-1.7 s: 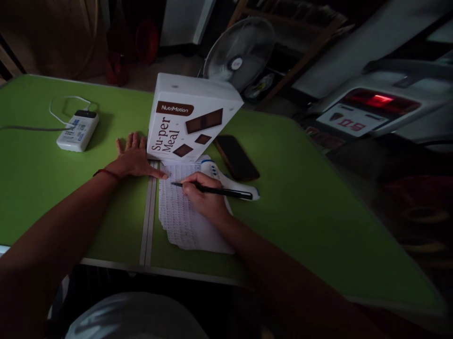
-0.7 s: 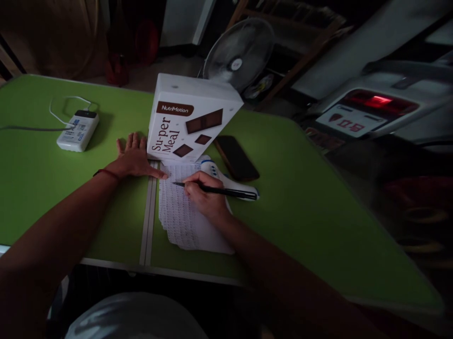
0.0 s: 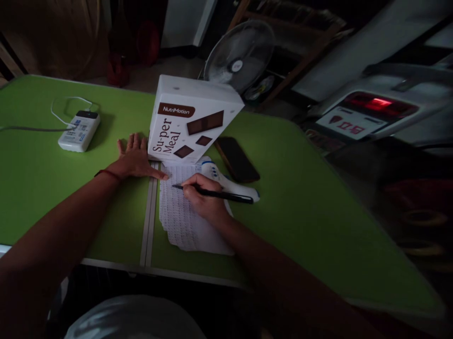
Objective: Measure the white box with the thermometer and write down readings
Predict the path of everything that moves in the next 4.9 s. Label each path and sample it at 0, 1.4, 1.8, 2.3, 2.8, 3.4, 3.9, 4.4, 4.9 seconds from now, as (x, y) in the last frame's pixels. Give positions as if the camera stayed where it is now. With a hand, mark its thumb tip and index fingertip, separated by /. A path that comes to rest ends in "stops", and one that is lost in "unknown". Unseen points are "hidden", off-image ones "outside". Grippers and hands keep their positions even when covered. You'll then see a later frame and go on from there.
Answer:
black pen: (214, 193) (213, 202) (211, 202) (211, 202) (213, 202) (193, 203) (167, 201) (168, 201) (192, 207)
right hand: (185, 187)/(184, 190) (183, 192)/(184, 193) (181, 192)/(182, 193) (181, 192)/(181, 192) (184, 189)/(183, 189) (185, 187)/(173, 180) (183, 187)/(174, 180) (163, 217)/(158, 204) (220, 188)/(214, 178)

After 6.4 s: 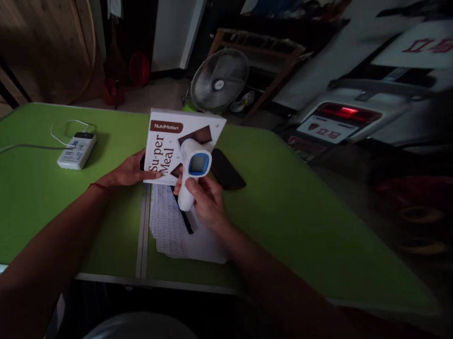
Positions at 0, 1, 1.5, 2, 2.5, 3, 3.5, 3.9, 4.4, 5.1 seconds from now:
black pen: (182, 209) (182, 209) (182, 209) (182, 209) (182, 209) (182, 209) (182, 209) (184, 204) (189, 199) (211, 200)
white and blue infrared thermometer: (191, 173) (188, 176) (187, 177) (191, 178) (192, 176) (197, 175) (212, 190) stops
left hand: (165, 179)/(162, 160) (163, 180)/(161, 157) (162, 181)/(160, 157) (163, 182)/(160, 160) (161, 181)/(155, 160) (164, 177)/(157, 158) (162, 170)/(153, 149) (159, 188)/(137, 146) (166, 193)/(141, 151) (168, 191)/(144, 150)
right hand: (184, 177)/(179, 182) (179, 181)/(175, 185) (180, 181)/(177, 185) (180, 183)/(178, 187) (181, 182)/(179, 187) (187, 181)/(185, 184) (210, 200)/(206, 189) (174, 204)/(180, 198) (174, 200)/(181, 187) (179, 194)/(180, 197)

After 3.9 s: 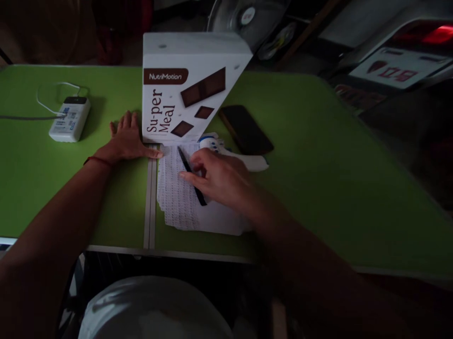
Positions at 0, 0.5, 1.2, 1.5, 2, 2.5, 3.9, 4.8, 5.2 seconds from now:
black pen: (191, 175) (184, 166) (216, 167) (212, 169) (211, 171) (212, 170) (214, 171) (217, 171) (219, 171)
left hand: (163, 159)/(136, 112) (171, 164)/(141, 118) (173, 162)/(143, 116) (175, 160)/(143, 117) stops
right hand: (180, 176)/(187, 169) (180, 170)/(187, 155) (185, 164)/(186, 167) (182, 165)/(182, 166) (181, 168)/(182, 170) (182, 167)/(184, 169) (183, 167)/(184, 170) stops

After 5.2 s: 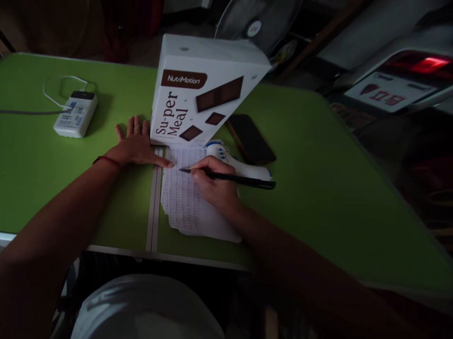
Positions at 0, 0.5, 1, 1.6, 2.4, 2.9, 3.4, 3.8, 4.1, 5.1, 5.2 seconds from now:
white Super Meal box: (203, 98) (203, 98) (203, 98) (203, 98) (203, 98) (203, 98) (200, 97) (198, 96) (202, 102) (207, 113) (207, 113)
black pen: (228, 177) (224, 179) (225, 178) (226, 178) (227, 178) (224, 181) (186, 200) stops
white and blue infrared thermometer: (235, 165) (235, 165) (235, 165) (235, 165) (235, 165) (235, 165) (228, 162) (228, 159) (264, 134) (230, 142) (231, 142)
right hand: (190, 171)/(192, 175) (188, 174)/(189, 176) (189, 173)/(192, 176) (189, 173)/(191, 176) (190, 174)/(193, 178) (191, 172)/(188, 175) (230, 169)/(218, 162) (226, 169)/(223, 159) (228, 149)/(217, 153) (210, 153)/(202, 153) (211, 152)/(202, 153)

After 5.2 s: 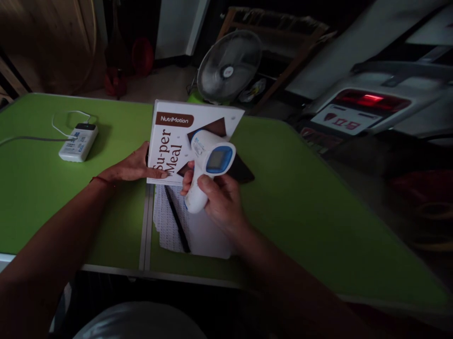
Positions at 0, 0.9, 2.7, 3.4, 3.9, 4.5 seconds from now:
white Super Meal box: (190, 144) (190, 145) (181, 129) stops
black pen: (176, 218) (176, 218) (213, 196) (208, 191) stops
white and blue infrared thermometer: (205, 169) (203, 171) (217, 181) stops
left hand: (172, 180)/(173, 157) (170, 181)/(173, 155) (168, 179)/(139, 140) stops
right hand: (192, 177)/(188, 176) (187, 179)/(187, 178) (189, 180)/(191, 177) (178, 189)/(174, 188) stops

